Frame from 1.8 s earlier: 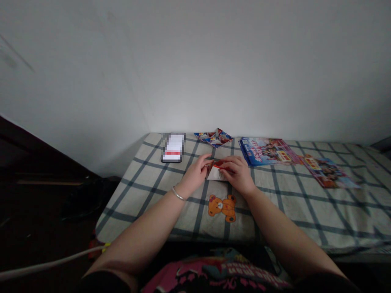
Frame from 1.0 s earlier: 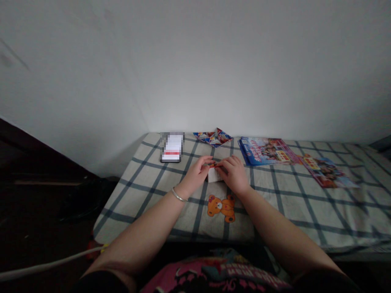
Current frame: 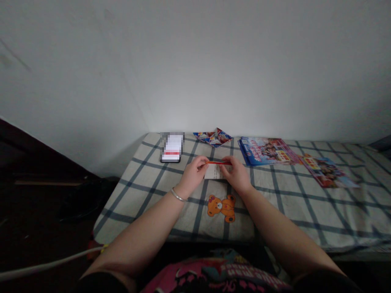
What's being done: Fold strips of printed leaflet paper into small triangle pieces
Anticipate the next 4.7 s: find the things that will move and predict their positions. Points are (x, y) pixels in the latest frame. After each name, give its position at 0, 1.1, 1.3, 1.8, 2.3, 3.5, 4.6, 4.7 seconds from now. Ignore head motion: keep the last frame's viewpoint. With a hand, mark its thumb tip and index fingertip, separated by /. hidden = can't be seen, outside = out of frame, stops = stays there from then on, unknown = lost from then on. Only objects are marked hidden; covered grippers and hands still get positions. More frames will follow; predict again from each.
left hand: (208, 166)/(209, 162) (202, 160)/(201, 161) (202, 161)/(202, 161) (206, 164)/(208, 165) (205, 163)/(207, 163) (209, 165)/(210, 162) (201, 160)/(205, 158) (200, 160)/(205, 158)
right hand: (221, 165)/(221, 162) (223, 164)/(221, 163) (223, 165)/(221, 164) (219, 166)/(217, 165) (217, 167)/(213, 162) (220, 167)/(217, 166) (225, 163)/(220, 159) (223, 164)/(220, 160)

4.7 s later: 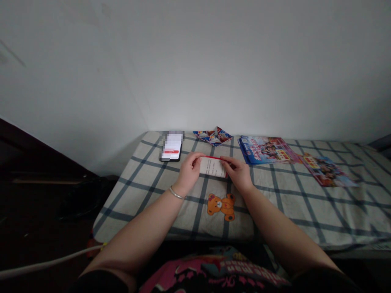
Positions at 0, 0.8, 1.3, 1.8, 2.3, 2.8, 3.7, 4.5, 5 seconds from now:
left hand: (200, 159)/(205, 157) (204, 159)/(205, 159) (205, 160)/(204, 155) (203, 159)/(205, 157) (201, 158)/(201, 156) (201, 157)/(201, 157) (202, 162)/(202, 163) (202, 163)/(202, 164) (204, 164)/(205, 166)

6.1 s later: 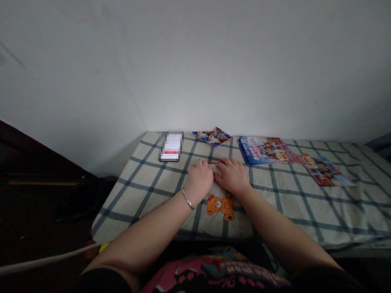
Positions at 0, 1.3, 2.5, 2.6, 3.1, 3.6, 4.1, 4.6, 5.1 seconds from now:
left hand: (210, 172)/(208, 173) (204, 176)/(206, 166) (198, 174)/(206, 165) (198, 173)/(207, 165) (200, 177)/(207, 168) (211, 170)/(210, 172) stops
right hand: (215, 173)/(217, 167) (220, 176)/(219, 163) (221, 178)/(220, 164) (219, 178)/(217, 168) (213, 178)/(214, 179) (215, 174)/(213, 173) (216, 172)/(215, 173) stops

